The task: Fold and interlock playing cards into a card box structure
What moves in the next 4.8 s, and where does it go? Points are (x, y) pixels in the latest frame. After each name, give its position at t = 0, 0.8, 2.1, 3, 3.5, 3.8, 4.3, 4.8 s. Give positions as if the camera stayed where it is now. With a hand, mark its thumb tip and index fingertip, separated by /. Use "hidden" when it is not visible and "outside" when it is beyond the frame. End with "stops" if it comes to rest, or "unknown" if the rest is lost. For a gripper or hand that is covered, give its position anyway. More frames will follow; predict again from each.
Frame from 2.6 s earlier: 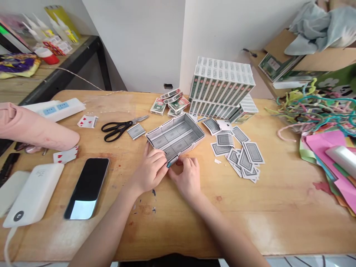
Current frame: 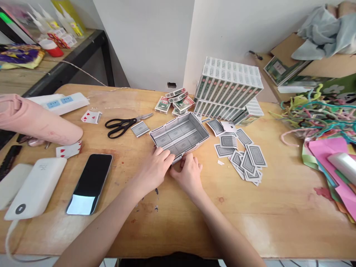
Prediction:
left hand: (163, 163)/(171, 166) (159, 165)/(171, 166) (162, 159)/(171, 159) (162, 155)/(157, 142) (157, 156)/(159, 151) (155, 156)/(158, 155) (154, 156)/(157, 155) (153, 154)/(158, 154)
right hand: (174, 167)/(181, 163) (170, 167)/(180, 162) (184, 163)/(180, 161) (203, 157)/(201, 149) (222, 148)/(233, 140) (226, 147)/(238, 140) (227, 132)/(226, 127) unknown

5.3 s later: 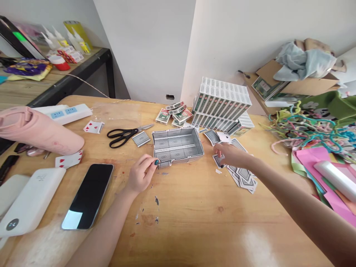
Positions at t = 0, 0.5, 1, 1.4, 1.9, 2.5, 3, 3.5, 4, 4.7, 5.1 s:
playing card with joker face and dark patterned back: (220, 159) (221, 160) (224, 162) (192, 185) (187, 170) (185, 163) (185, 154) (184, 156) (183, 156) stops
left hand: (154, 163)/(160, 162) (156, 164)/(158, 161) (173, 162)/(170, 165) (179, 159)/(178, 166) (177, 157)/(178, 163) (178, 165)/(183, 167) (183, 158)/(174, 164) (179, 159)/(166, 159) (178, 160)/(165, 160) (176, 161)/(163, 162) (178, 165)/(172, 169)
right hand: (224, 162)/(217, 155) (223, 162)/(218, 155) (215, 152)/(216, 153) (187, 168)/(188, 175) (187, 162)/(189, 164) (187, 159)/(188, 162) (192, 157)/(191, 160) (193, 155)/(193, 161) (194, 155)/(194, 163) (193, 156)/(193, 163) (193, 157)/(191, 163)

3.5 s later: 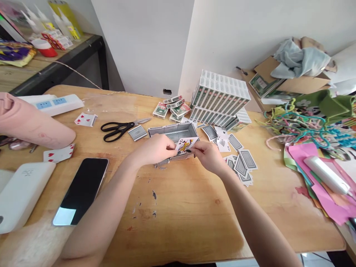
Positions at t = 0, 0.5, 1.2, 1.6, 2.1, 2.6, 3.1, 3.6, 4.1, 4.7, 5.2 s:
playing card with joker face and dark patterned back: (186, 145) (186, 147) (184, 148) (184, 151) (184, 154) (188, 161) (187, 166) (187, 168) (183, 165) (179, 163) (180, 165)
left hand: (177, 153)/(164, 153) (176, 154)/(163, 154) (174, 155)/(161, 156) (176, 159)/(170, 163) (179, 156)/(175, 165) (178, 160)/(183, 158) (174, 160)/(185, 156) (180, 157)/(184, 158) (181, 158)/(182, 158) (175, 160)/(178, 155) (175, 158)/(178, 153)
right hand: (192, 149)/(191, 156) (192, 150)/(192, 157) (191, 150)/(191, 157) (192, 151)/(189, 157) (192, 153)/(187, 156) (188, 150)/(189, 164) (187, 159)/(188, 162) (187, 159)/(183, 160) (185, 160)/(181, 160) (182, 159)/(181, 166) (180, 156)/(180, 165)

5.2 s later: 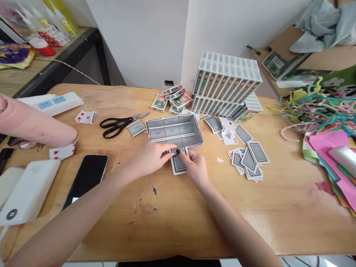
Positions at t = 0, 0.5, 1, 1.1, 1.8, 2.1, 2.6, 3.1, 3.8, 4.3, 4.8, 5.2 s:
left hand: (174, 153)/(178, 148) (169, 157)/(181, 149) (166, 158)/(180, 150) (167, 159)/(180, 150) (170, 155)/(177, 151) (171, 155)/(174, 154) (170, 156)/(175, 154) (170, 155)/(175, 153) (170, 153)/(173, 154) (170, 153)/(173, 155) (169, 152)/(171, 153) (176, 155)/(175, 149)
right hand: (178, 151)/(179, 161) (178, 151)/(179, 157) (179, 151)/(177, 154) (179, 152)/(177, 155) (181, 151)/(183, 156) (180, 151)/(181, 156) (179, 154)/(176, 155) (178, 154)/(176, 155) (178, 154)/(185, 161) (182, 150)/(180, 154) (183, 148)/(184, 156) (183, 147)/(182, 153)

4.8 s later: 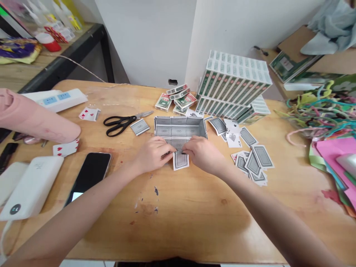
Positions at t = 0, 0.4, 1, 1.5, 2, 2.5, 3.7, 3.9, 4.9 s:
playing card with joker face and dark patterned back: (181, 159) (180, 159) (180, 158) (181, 158) (181, 158) (181, 158) (182, 162) (181, 160) (175, 148)
left hand: (173, 153)/(174, 154) (179, 157)/(178, 150) (178, 154)/(177, 156) (177, 158)/(176, 152) (177, 158)/(174, 153) (176, 152)/(173, 155) (176, 150)/(175, 149) (176, 152)/(171, 144) (176, 150)/(179, 144)
right hand: (186, 149)/(187, 157) (186, 148)/(185, 155) (185, 155)/(185, 154) (185, 154)/(184, 154) (186, 151)/(186, 154) (185, 153)/(184, 153) (189, 151)/(188, 148) (190, 151)/(188, 148) (181, 160)/(174, 152)

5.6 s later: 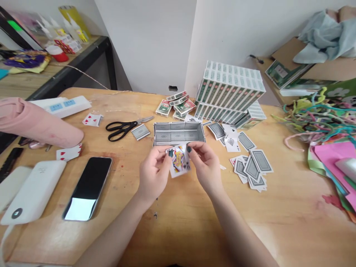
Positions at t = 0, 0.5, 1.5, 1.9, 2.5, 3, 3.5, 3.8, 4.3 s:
playing card with joker face and dark patterned back: (179, 160) (179, 150) (184, 146) (182, 147) (184, 150) (180, 153) (180, 156) (180, 155) (183, 153)
left hand: (171, 156)/(172, 149) (174, 159)/(178, 147) (175, 139)/(180, 133) (173, 139)/(182, 138) (177, 142)/(181, 138) (170, 138)/(175, 137) (169, 140)/(177, 143) (171, 143)/(179, 146) (177, 141)/(180, 140)
right hand: (189, 150)/(188, 148) (189, 153)/(181, 147) (194, 137)/(188, 135) (195, 139)/(187, 140) (193, 140)/(188, 142) (190, 142)/(187, 138) (188, 141)/(183, 143) (189, 145)/(184, 148) (189, 143)/(186, 140)

